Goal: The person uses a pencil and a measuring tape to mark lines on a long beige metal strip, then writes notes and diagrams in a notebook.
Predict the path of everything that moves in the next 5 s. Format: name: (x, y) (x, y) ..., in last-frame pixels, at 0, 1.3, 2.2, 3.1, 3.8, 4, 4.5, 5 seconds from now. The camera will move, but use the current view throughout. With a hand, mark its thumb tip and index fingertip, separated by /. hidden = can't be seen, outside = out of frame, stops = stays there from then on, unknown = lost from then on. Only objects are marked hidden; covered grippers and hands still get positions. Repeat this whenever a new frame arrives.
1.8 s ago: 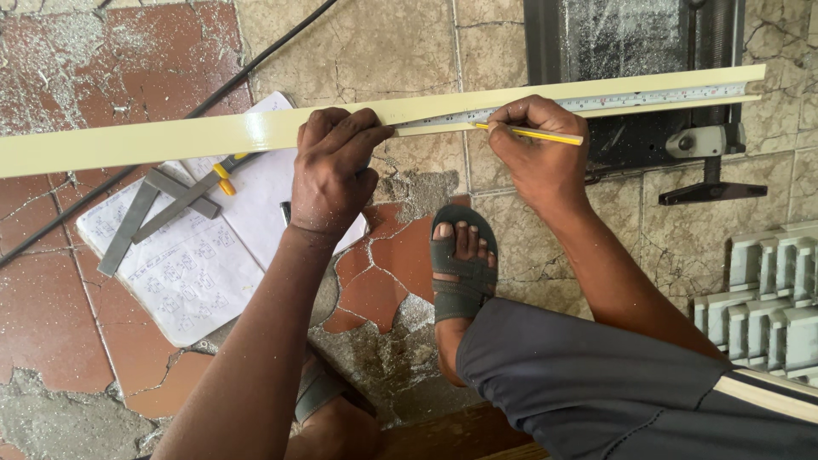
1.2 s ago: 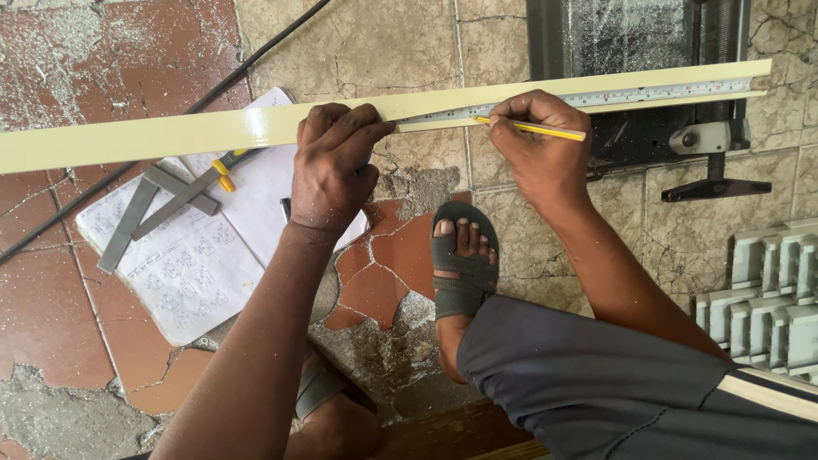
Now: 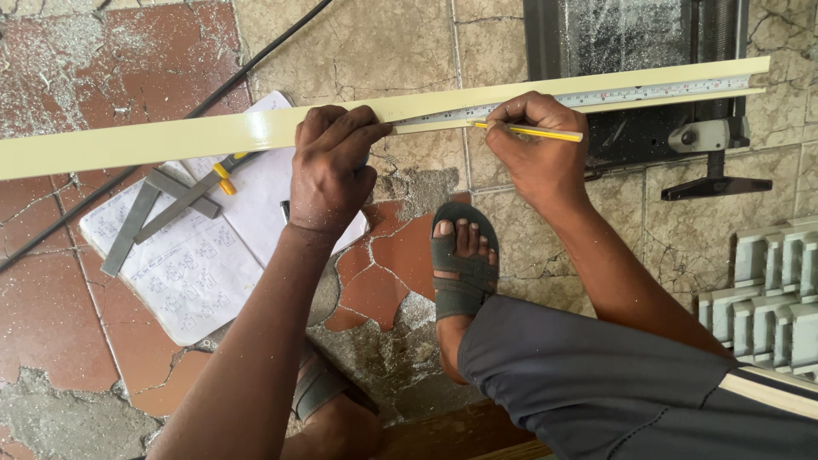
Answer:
yellow pencil: (532, 130) (530, 136) (531, 136) (593, 127) (597, 117) (585, 137) (599, 132) (616, 121)
blue measuring tape: (463, 114) (471, 111) (477, 113) (490, 114) (488, 110) (490, 110) (495, 111) (501, 110)
left hand: (361, 160)/(385, 129) (389, 152)/(413, 123) (403, 151)/(425, 123) stops
right hand: (492, 125)/(495, 121) (491, 129)/(493, 125) (491, 129)/(493, 126) (550, 118)/(549, 111) (557, 104)/(556, 99) (545, 121)/(545, 119) (557, 116)/(557, 116) (580, 110)/(575, 108)

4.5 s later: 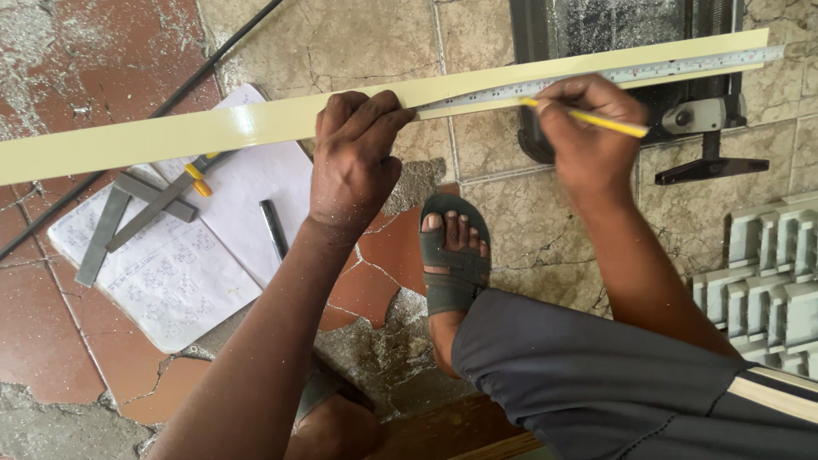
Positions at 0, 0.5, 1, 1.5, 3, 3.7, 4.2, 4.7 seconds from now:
yellow pencil: (587, 116) (603, 104) (602, 104) (602, 104) (594, 110) (592, 109) (593, 110) (620, 105)
blue measuring tape: (478, 97) (484, 96) (484, 96) (484, 95) (469, 91) stops
left hand: (382, 149)/(409, 112) (384, 149)/(410, 113) (383, 151)/(409, 114) (381, 151)/(409, 113) (341, 147)/(369, 112) (332, 148)/(362, 118) (334, 156)/(363, 122) (336, 157)/(363, 119)
right hand: (543, 101)/(543, 101) (567, 93)/(561, 91) (560, 94)/(556, 93) (558, 92)/(557, 95) (548, 99)/(553, 102) (549, 97)/(550, 99) (548, 97)/(553, 97) (568, 94)/(570, 94)

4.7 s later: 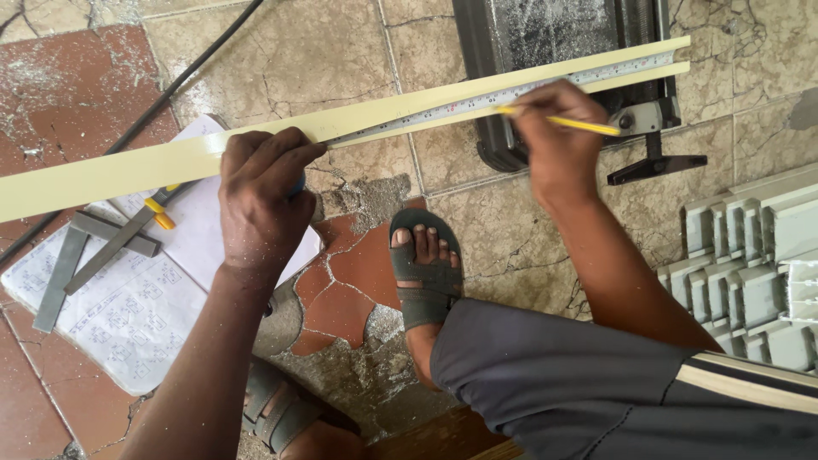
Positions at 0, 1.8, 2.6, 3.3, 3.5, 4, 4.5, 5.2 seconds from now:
yellow pencil: (560, 120) hidden (223, 332) (207, 317) (204, 320) (203, 317) stops
blue measuring tape: (415, 119) hidden hidden hidden hidden (124, 372) stops
left hand: (295, 186)/(319, 148) outside/(15, 386) (169, 388)/(149, 351) (174, 384)/(157, 351) stops

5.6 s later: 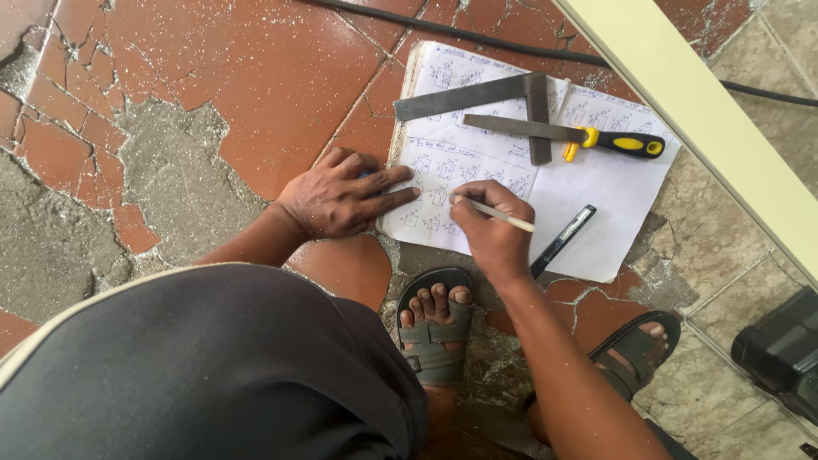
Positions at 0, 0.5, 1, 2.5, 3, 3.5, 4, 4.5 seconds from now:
yellow pencil: (495, 212) (781, 260) outside hidden hidden hidden outside outside
blue measuring tape: (364, 172) hidden hidden hidden hidden hidden hidden outside
left hand: (379, 218)/(417, 192) (385, 225)/(421, 190) (385, 213)/(423, 184) (390, 210)/(433, 186) (392, 202)/(436, 181) (348, 167)/(388, 137) (357, 171)/(371, 90) outside
right hand: (458, 200)/(457, 196) (724, 229)/(719, 226) outside outside outside/(809, 370) outside/(814, 427) (781, 375)/(773, 339) outside

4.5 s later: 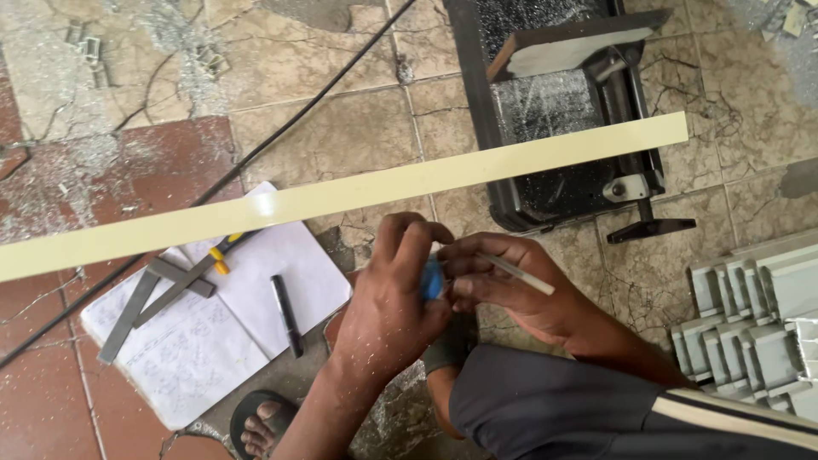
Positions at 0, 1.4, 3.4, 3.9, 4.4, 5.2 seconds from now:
yellow pencil: (516, 271) (506, 247) hidden hidden (665, 169) (548, 199)
blue measuring tape: (432, 279) (432, 268) (435, 182) (425, 195) (419, 196) (426, 193)
left hand: (437, 296)/(440, 235) (445, 282)/(443, 228) (343, 231)/(363, 201) (357, 235)/(372, 205) (318, 254)/(336, 220) (325, 245)/(346, 213)
right hand: (462, 286)/(440, 261) (459, 268)/(448, 242) (610, 133)/(620, 126) unknown

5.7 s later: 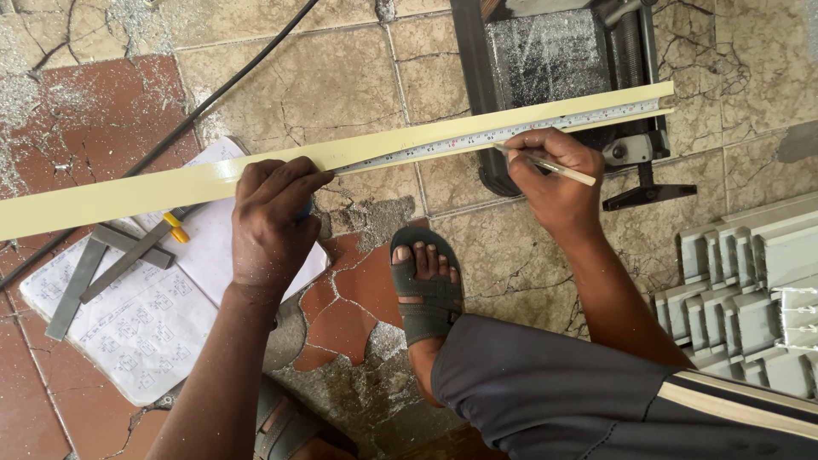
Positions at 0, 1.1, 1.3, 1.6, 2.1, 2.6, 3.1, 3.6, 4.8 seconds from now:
yellow pencil: (550, 165) (521, 170) (528, 169) (520, 173) (513, 173) (499, 173) (486, 176) (482, 177) (495, 172)
blue measuring tape: (422, 151) (423, 151) (422, 152) (423, 151) (421, 151) (419, 153) (415, 153) (411, 152) (402, 156)
left hand: (303, 208)/(326, 175) (307, 208)/(328, 174) (306, 210)/(328, 174) (307, 210)/(329, 175) (307, 209)/(328, 175) (308, 209)/(327, 175) (309, 208)/(330, 175) (313, 212)/(331, 174) (324, 199)/(341, 167)
right hand: (512, 152)/(510, 142) (488, 160)/(482, 148) (493, 157)/(488, 145) (488, 163)/(483, 152) (478, 163)/(474, 152) (466, 166)/(462, 154) (452, 169)/(450, 158) (451, 169)/(447, 158) (457, 163)/(459, 158)

